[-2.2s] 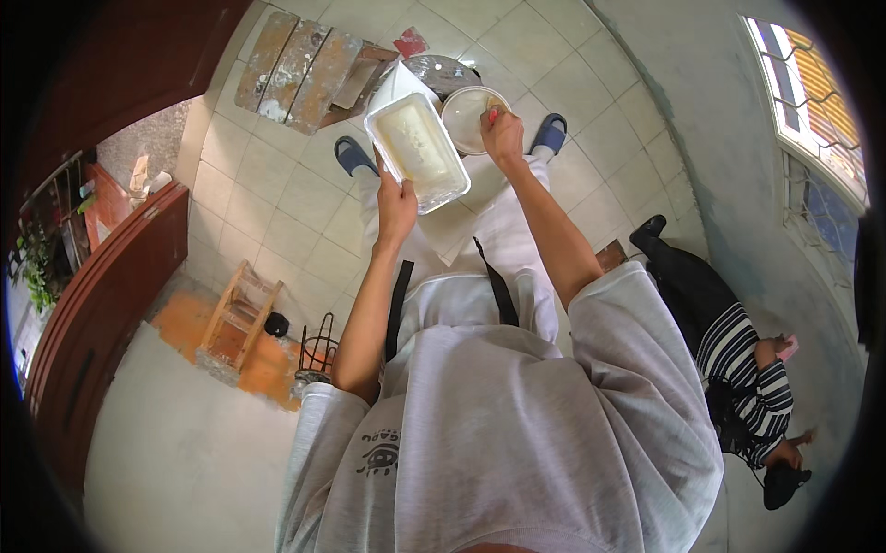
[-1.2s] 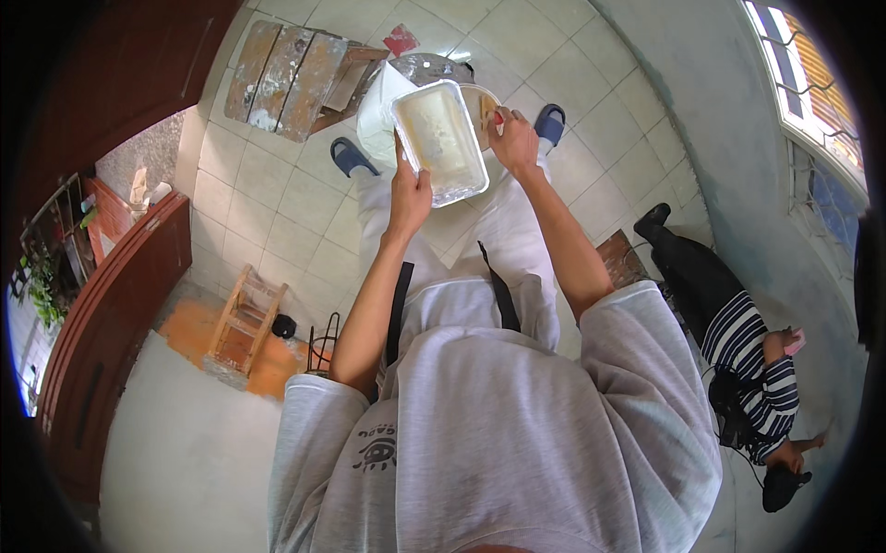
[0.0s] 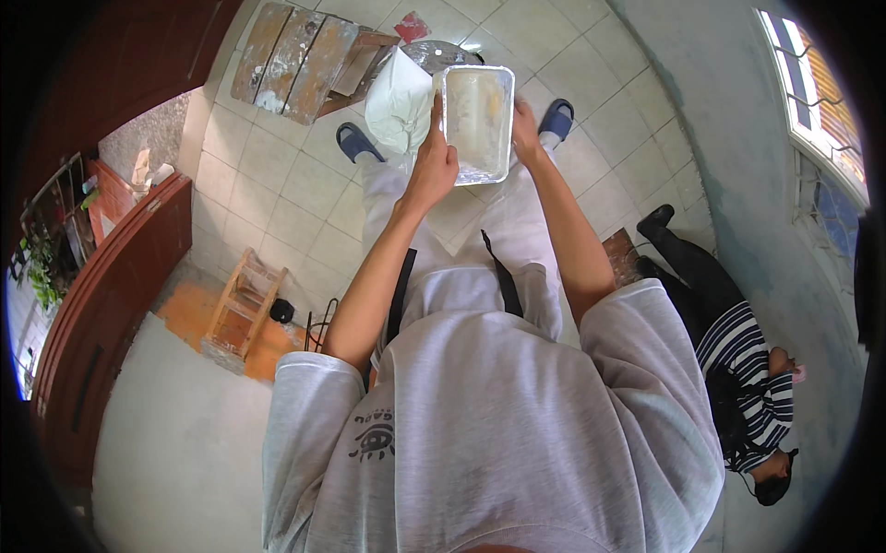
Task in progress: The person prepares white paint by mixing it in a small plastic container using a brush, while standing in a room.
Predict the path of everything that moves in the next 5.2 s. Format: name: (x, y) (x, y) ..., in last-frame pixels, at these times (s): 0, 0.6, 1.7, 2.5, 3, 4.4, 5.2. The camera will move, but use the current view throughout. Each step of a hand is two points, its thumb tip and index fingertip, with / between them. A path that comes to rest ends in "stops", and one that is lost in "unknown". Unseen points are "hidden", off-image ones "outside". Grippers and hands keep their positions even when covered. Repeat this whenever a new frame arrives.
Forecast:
rectangular plastic container: (478, 124) (485, 108) (489, 119) (462, 101) (456, 87) (482, 106) (476, 115)
left hand: (447, 154)/(435, 99) (452, 149)/(450, 93) (449, 149)/(457, 97) (434, 139)/(437, 80) (427, 128)/(443, 76) (484, 147)/(422, 106) (443, 135)/(443, 121)
right hand: (503, 96)/(494, 91) (476, 142)/(470, 127) (462, 159)/(472, 164) (492, 166)/(489, 163) (500, 129)/(495, 118) (549, 96)/(524, 92) (515, 89)/(510, 107)

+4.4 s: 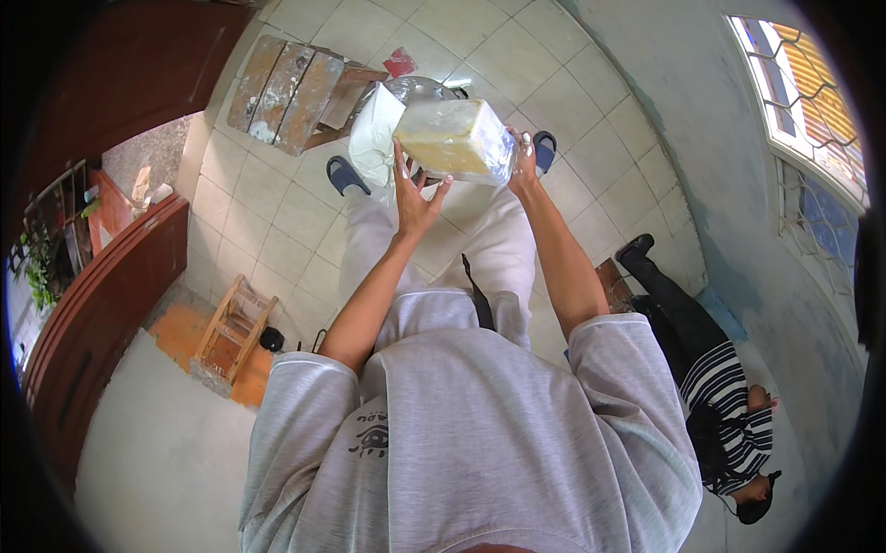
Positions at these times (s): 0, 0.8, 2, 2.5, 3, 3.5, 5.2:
rectangular plastic container: (454, 140) (448, 149) (457, 158) (451, 155) (440, 181) (300, 238) (196, 151)
left hand: (453, 180)/(396, 141) (417, 168)/(418, 155) (382, 188)/(381, 185) (417, 171)/(409, 160) (411, 202)/(399, 188) (286, 259)/(274, 247) (190, 170)/(183, 162)
right hand: (521, 127)/(497, 125) (484, 123)/(482, 140) (484, 178)/(510, 164) (470, 178)/(481, 165) (465, 203)/(476, 188) (329, 253)/(336, 230) (211, 158)/(222, 134)

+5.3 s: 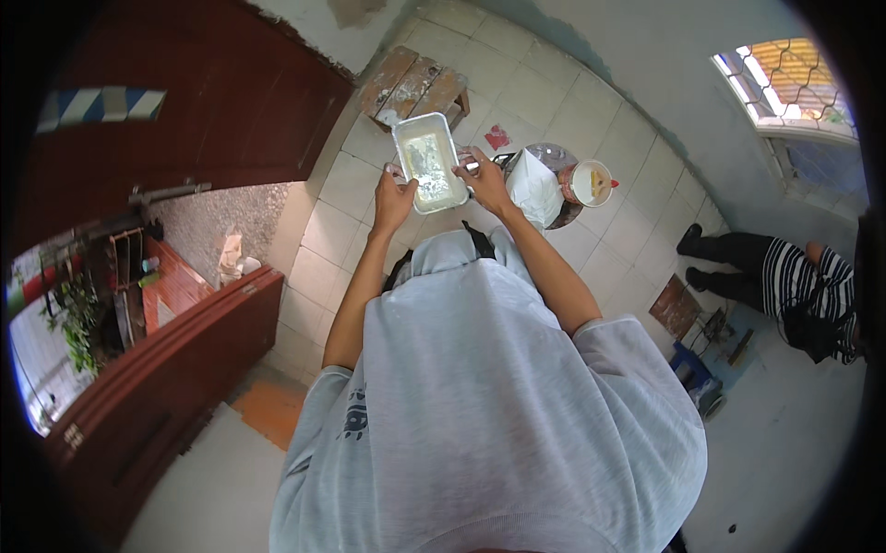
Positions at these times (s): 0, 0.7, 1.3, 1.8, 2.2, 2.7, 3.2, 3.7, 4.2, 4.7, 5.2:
rectangular plastic container: (429, 163) (458, 162) (475, 208) (487, 231) (489, 220) (483, 208) (489, 194) stops
left hand: (415, 181)/(403, 175) (439, 170)/(432, 163) (470, 223)/(460, 222) (485, 246)/(476, 246) (485, 236)/(476, 234) (478, 222)/(470, 221) (482, 208)/(474, 205) (485, 203)/(476, 200) (489, 200)/(480, 197) (479, 198)/(473, 193) (478, 194)/(473, 187)
right hand: (455, 169)/(460, 153) (510, 226)/(513, 225) (544, 235)/(546, 235) (538, 227)/(543, 226) (540, 225)/(542, 224) (557, 225)/(557, 219) (564, 226)/(559, 217) (560, 214)/(553, 202) (544, 204)/(543, 197) (521, 198)/(519, 188) (500, 186)/(497, 175)

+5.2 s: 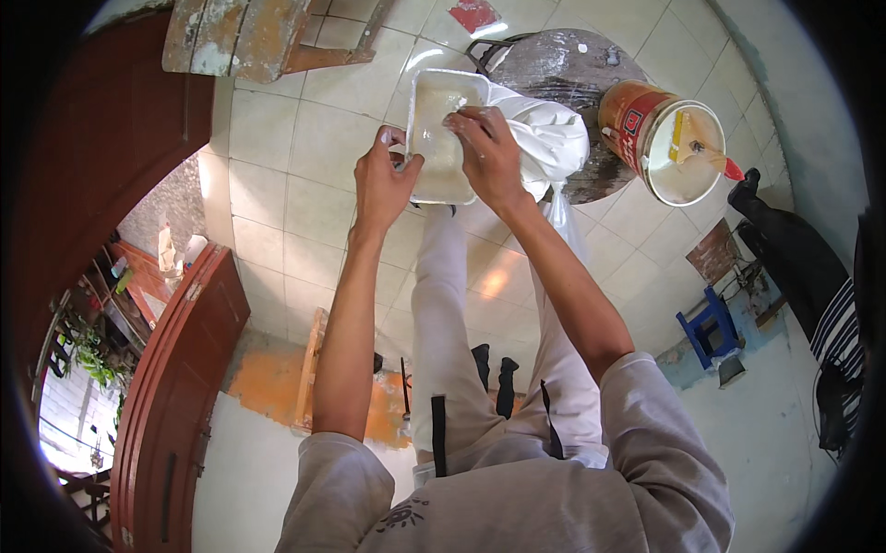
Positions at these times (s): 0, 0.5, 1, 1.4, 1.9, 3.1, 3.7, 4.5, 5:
rectangular plastic container: (444, 137) (436, 138) (443, 135) (446, 132) (443, 127) (435, 65) (436, 68) (436, 66) (431, 57)
white plastic bag of paint: (537, 138) (525, 134) (538, 127) (536, 126) (515, 137) (514, 126) (511, 114) (510, 110) (507, 108)
left hand: (419, 156)/(404, 142) (408, 156)/(395, 145) (414, 150)/(404, 144) (417, 148)/(406, 140) (415, 146)/(398, 134) (409, 92)/(395, 89) (410, 97)/(397, 88) (408, 90)/(392, 83) (401, 79)/(385, 68)
right hand: (465, 137)/(453, 117) (444, 145)/(428, 135) (462, 134)/(461, 106) (477, 157)/(471, 129) (497, 198)/(531, 111) (504, 162)/(529, 93) (511, 144)/(526, 85) (480, 138)/(499, 82) (497, 139)/(488, 95)

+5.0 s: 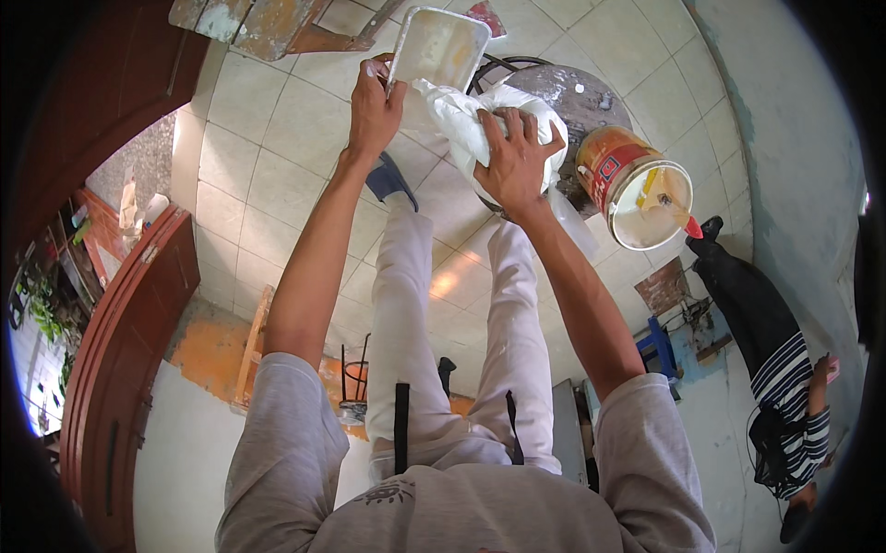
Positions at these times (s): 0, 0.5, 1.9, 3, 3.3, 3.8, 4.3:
left hand: (402, 81)/(389, 66) (397, 79)/(381, 69) (406, 84)/(389, 75) (398, 90)/(384, 85) (402, 86)/(390, 82) (408, 82)/(395, 76) (408, 80)/(396, 73)
right hand: (480, 157)/(482, 115) (484, 150)/(480, 112) (487, 144)/(468, 111) (454, 156)/(463, 119) (454, 142)/(464, 112) (468, 144)/(453, 114) (477, 136)/(454, 116)

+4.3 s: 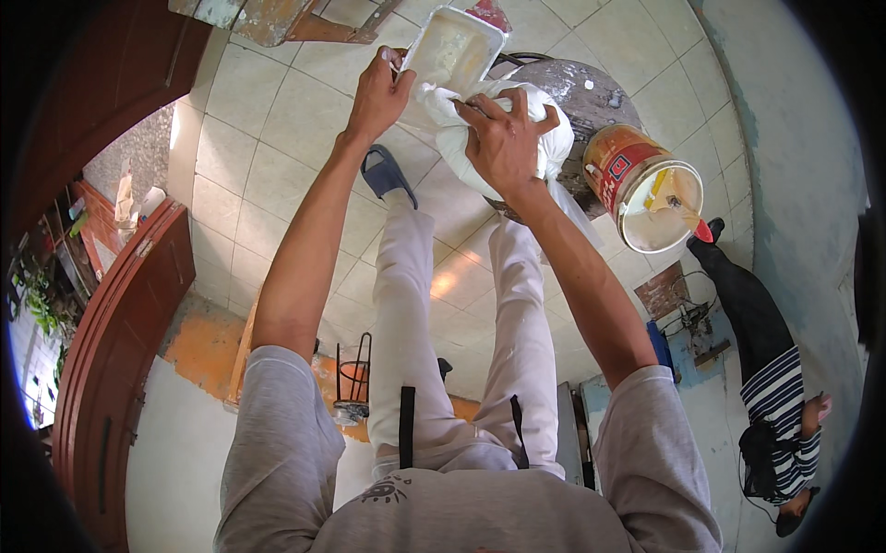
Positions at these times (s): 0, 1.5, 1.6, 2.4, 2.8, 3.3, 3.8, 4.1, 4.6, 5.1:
rectangular plastic container: (450, 62) (449, 73) (449, 73) (451, 74) (451, 72) (444, 69) (439, 67) (439, 63) (448, 73) (448, 83)
left hand: (412, 70)/(399, 63) (411, 81)/(396, 76) (412, 81)/(397, 76) (417, 85)/(402, 78) (415, 81)/(401, 74) (407, 76)/(392, 71) (397, 67)/(385, 64) (396, 62)/(382, 57) (408, 70)/(393, 60) (410, 80)/(393, 69)
right hand: (482, 130)/(460, 108) (461, 159)/(468, 136) (459, 155)/(469, 136) (464, 144)/(467, 121) (472, 142)/(463, 118) (477, 149)/(455, 125) (484, 167)/(457, 142) (490, 172)/(462, 148) (490, 173)/(462, 140) (487, 173)/(461, 138)

